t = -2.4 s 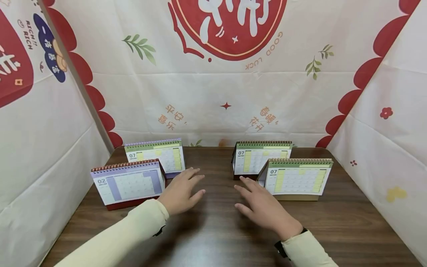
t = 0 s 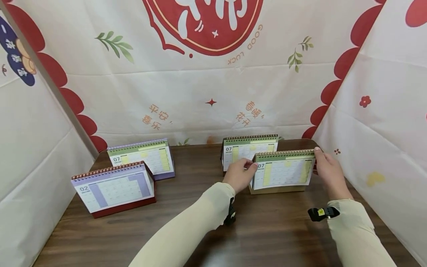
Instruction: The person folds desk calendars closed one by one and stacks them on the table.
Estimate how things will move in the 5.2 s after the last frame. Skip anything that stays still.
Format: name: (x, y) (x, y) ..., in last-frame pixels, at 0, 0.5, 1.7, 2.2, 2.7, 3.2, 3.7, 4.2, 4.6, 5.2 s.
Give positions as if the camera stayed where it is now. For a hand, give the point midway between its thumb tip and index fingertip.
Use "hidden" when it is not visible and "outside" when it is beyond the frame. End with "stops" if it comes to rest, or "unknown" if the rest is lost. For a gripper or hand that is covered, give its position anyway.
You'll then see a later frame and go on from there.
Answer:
left hand: (264, 164) (266, 171) (266, 173) (266, 173) (267, 175) (268, 178) (270, 182) (272, 185) (274, 188) (277, 191)
right hand: (323, 152) (321, 151) (322, 151) (318, 157) (317, 157) (313, 156) (312, 156) (310, 154) stops

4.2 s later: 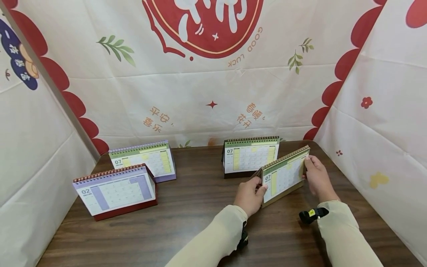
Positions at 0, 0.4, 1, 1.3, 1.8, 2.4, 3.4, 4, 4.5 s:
left hand: (274, 187) (276, 190) (278, 193) (278, 193) (280, 196) (278, 198) (268, 190) (273, 190) (275, 191)

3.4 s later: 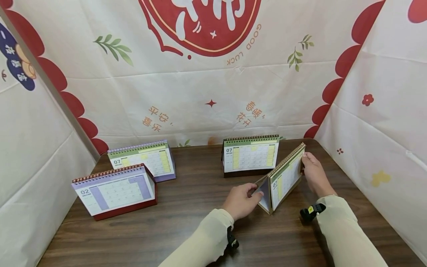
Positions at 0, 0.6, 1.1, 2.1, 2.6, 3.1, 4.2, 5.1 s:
left hand: (268, 189) (273, 190) (274, 191) (279, 186) (281, 182) (279, 176) (286, 189) (273, 164)

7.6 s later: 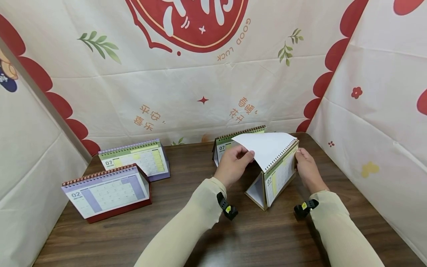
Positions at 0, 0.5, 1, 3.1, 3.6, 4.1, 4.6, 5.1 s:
2027 desk calendar with tan base: (278, 174) (278, 173) (278, 173) (288, 175) (288, 176) (286, 176) (281, 174) (280, 174)
left hand: (260, 155) (263, 153) (267, 152) (277, 177) stops

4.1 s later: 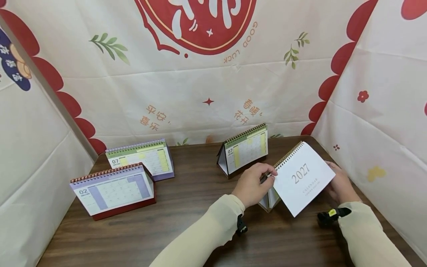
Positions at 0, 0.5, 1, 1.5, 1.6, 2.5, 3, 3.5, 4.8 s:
2027 desk calendar with tan base: (291, 178) (286, 176) (285, 176) (285, 176) (285, 176) (284, 176) (284, 177) (280, 172) (233, 171)
left hand: (282, 176) (282, 176) (282, 176) (282, 176) (281, 176) (281, 177) (280, 176) (272, 174) (206, 160)
right hand: (332, 161) (321, 152) (306, 155) (305, 155) (305, 155) (305, 155) (307, 155) (305, 150) (268, 157)

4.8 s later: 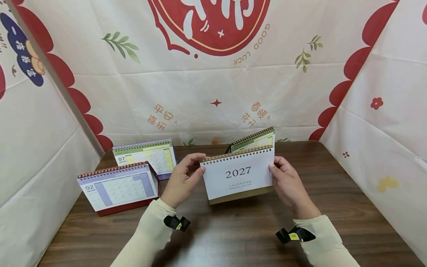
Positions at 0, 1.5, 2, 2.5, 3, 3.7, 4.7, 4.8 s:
2027 desk calendar with tan base: (239, 174) (229, 164) (226, 166) (223, 189) (224, 202) (226, 205) (226, 209) (226, 209)
left hand: (212, 162) (211, 167) (209, 167) (207, 186) (208, 197) (208, 201) (223, 193) (225, 195)
right hand: (276, 162) (260, 157) (256, 163) (250, 182) (249, 196) (252, 199) (240, 189) (238, 192)

